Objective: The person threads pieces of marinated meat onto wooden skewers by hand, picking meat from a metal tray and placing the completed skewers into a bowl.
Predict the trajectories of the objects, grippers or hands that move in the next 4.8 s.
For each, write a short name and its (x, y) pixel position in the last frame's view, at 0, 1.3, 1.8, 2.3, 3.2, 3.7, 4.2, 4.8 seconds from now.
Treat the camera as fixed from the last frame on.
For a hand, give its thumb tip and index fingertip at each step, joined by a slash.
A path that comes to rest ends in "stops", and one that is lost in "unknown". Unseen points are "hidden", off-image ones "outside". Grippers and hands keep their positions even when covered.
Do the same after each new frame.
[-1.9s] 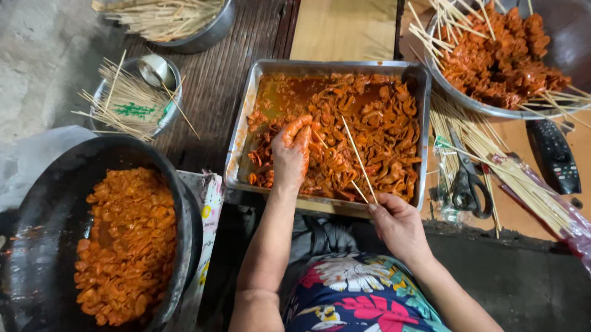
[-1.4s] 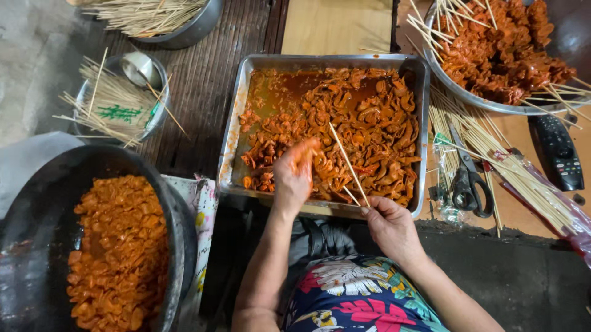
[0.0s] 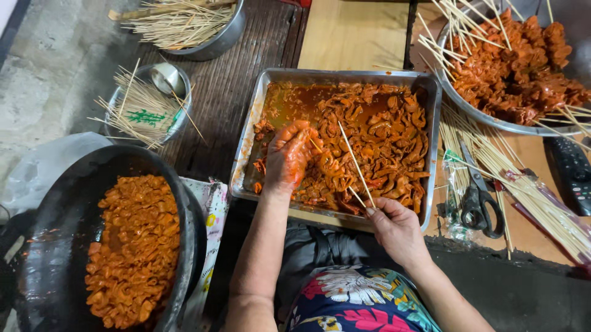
wooden skewer loaded with meat: (336, 172) (344, 170) (335, 167) (325, 171) (324, 173) (321, 175) (317, 174) (501, 121)
thin wooden skewer: (357, 166) (362, 162) (358, 161) (348, 165) (344, 169) (342, 168) (333, 165) (478, 117)
folded marinated meat piece: (305, 135) (325, 143) (311, 136) (302, 141) (303, 149) (304, 157) (304, 157) hidden
left hand: (304, 134)/(306, 125) (313, 135)/(326, 137) (308, 130)/(308, 121) (293, 130)/(294, 120) (294, 149)/(299, 129) (296, 150)/(299, 139) (298, 151)/(299, 143) (307, 167)/(303, 154)
right hand: (370, 209)/(365, 207) (370, 206)/(365, 205) (367, 205)/(363, 204) (360, 210)/(355, 207) (360, 211)/(355, 209) (357, 211)/(353, 209) (350, 208)/(345, 205) (531, 199)/(530, 192)

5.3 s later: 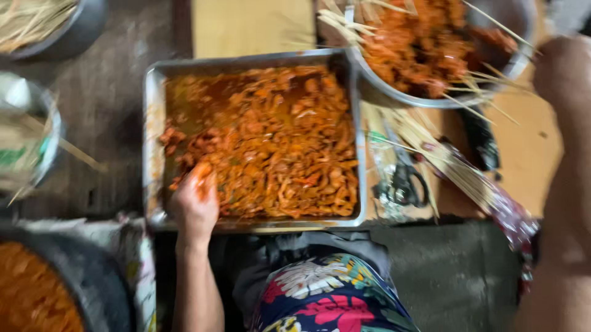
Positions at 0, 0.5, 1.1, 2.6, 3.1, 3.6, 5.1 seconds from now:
wooden skewer loaded with meat: (494, 40) (473, 48) hidden hidden hidden hidden hidden
thin wooden skewer: (503, 26) (470, 90) (434, 160) (362, 178) (367, 184) (347, 181) (367, 184)
left hand: (211, 179)/(205, 169) (263, 116)/(265, 102) (322, 135)/(330, 131) (295, 195)/(298, 180) (304, 135)/(307, 116) (303, 211)/(302, 174) (315, 155)/(320, 148)
right hand: (501, 55)/(498, 55) (526, 120)/(519, 122) (436, 206)/(433, 197) (381, 222)/(377, 212) (381, 227)/(377, 218) (372, 224)/(368, 219) (379, 226)/(375, 216)

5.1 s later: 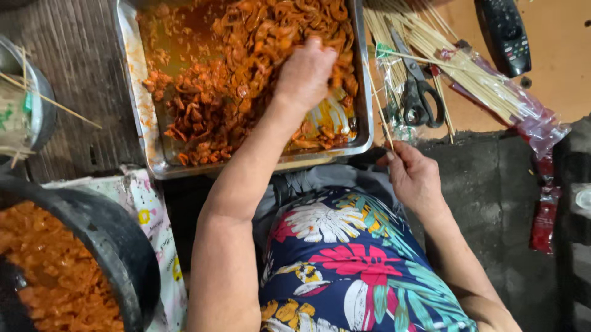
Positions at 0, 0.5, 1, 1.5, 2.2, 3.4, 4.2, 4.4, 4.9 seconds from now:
thin wooden skewer: (379, 106) (377, 103) (389, 106) (391, 106) (396, 108) (396, 108) (360, 93) (365, 92) (369, 106)
left hand: (319, 76)/(324, 66) (267, 83)/(276, 63) (324, 127)/(328, 125) (312, 127)/(318, 123) (321, 131)/(325, 125) (326, 111)/(334, 105) outside/(327, 323) outside (306, 117)/(311, 87)
right hand: (389, 153)/(386, 142) (391, 150)/(387, 141) (399, 154)/(395, 145) (402, 155)/(399, 145) (406, 156)/(403, 145) (407, 157)/(404, 145) (379, 146)/(374, 134) (378, 143)/(373, 129) (380, 155)/(376, 146)

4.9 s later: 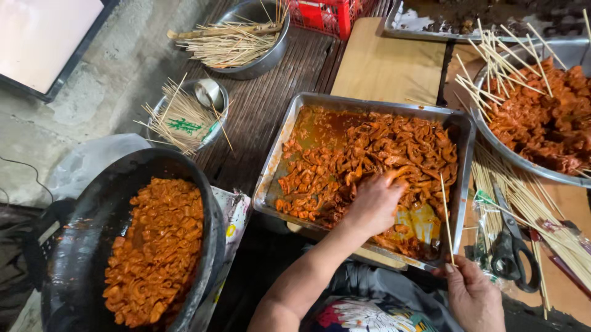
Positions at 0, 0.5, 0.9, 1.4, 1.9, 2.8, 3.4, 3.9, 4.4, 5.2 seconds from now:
thin wooden skewer: (447, 219) (441, 219) (423, 216) (425, 217) (404, 219) (396, 216) (395, 223) (398, 211) (393, 213) (364, 206)
marinated meat strip: hidden hidden (373, 183) (383, 183) (374, 181) (375, 170) (380, 183) hidden hidden hidden
rolled marinated meat piece: hidden hidden hidden hidden hidden hidden hidden (321, 148) (327, 151) (337, 164)
left hand: (391, 204)/(403, 184) (391, 195)/(397, 190) (371, 194)/(371, 190) (386, 186)/(385, 172) (377, 184)/(377, 180) (371, 176)/(375, 163) (375, 198)/(385, 179) (319, 150)/(321, 144) (328, 149)/(329, 144) (337, 163)/(341, 155)
right hand: (448, 267)/(446, 258) (447, 266)/(444, 259) (433, 264)/(430, 254) (435, 262)/(431, 251) (419, 265)/(411, 257) (412, 260)/(406, 251) (409, 260)/(402, 254) (413, 256)/(407, 248) (410, 256)/(403, 250) (390, 253)/(383, 244)

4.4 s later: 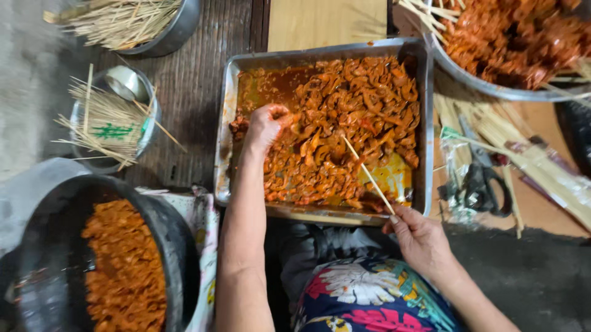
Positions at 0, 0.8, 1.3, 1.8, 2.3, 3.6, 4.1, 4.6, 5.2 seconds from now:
thin wooden skewer: (368, 175) (338, 175) (341, 180) (351, 179) (339, 177) (329, 188) (332, 192) (331, 188) (409, 157)
rolled marinated meat piece: (289, 120) (299, 136) (319, 151) (335, 167) (313, 144) (303, 171) (304, 175) (302, 167) (415, 174)
left hand: (289, 118)/(289, 111) (299, 136)/(301, 126) (311, 146)/(313, 133) (324, 165)/(347, 164) (306, 138)/(303, 135) (287, 164)/(287, 145) (293, 173)/(287, 153) (295, 173)/(299, 155) (367, 129)/(372, 119)
right hand: (392, 217)/(385, 211) (372, 218)/(364, 210) (368, 215)/(357, 212) (372, 214)/(362, 214) (365, 213)/(358, 215) (361, 223)/(351, 222) (363, 227)/(352, 226) (361, 220)/(351, 217) (426, 209)/(415, 204)

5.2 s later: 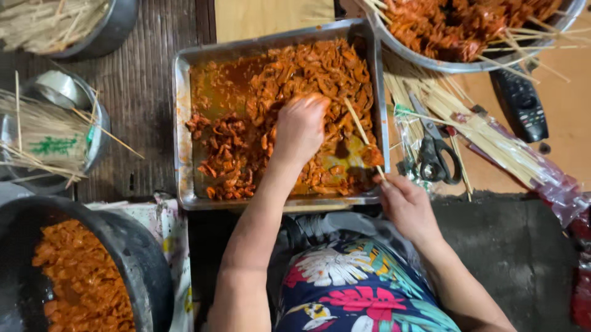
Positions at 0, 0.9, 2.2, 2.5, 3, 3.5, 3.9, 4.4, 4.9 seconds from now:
thin wooden skewer: (365, 140) (304, 161) (299, 173) (298, 174) (307, 169) (290, 162) (285, 174) (275, 177) (284, 170)
rolled marinated meat piece: (372, 157) (318, 176) (312, 185) (309, 184) (315, 179) (302, 174) (297, 183) (286, 186) (291, 180)
pointed marinated meat strip: (316, 100) (258, 122) (262, 136) (260, 136) hidden hidden hidden hidden hidden
small marinated meat chunk: hidden hidden hidden hidden hidden (209, 122) (237, 146) (233, 152) (253, 181)
left hand: (322, 116)/(326, 106) (260, 130)/(260, 112) (260, 146)/(259, 138) (261, 151)/(256, 141) (211, 125)/(212, 122) (215, 118)/(214, 111) (223, 138)/(220, 129) (229, 152)/(227, 140) (232, 163)/(245, 161)
right hand: (384, 189)/(374, 185) (336, 201)/(327, 200) (332, 208)/(325, 209) (327, 208)/(318, 208) (335, 201)/(330, 196) (324, 199)/(320, 200) (320, 205)/(309, 200) (309, 207)/(300, 207) (312, 200)/(302, 200)

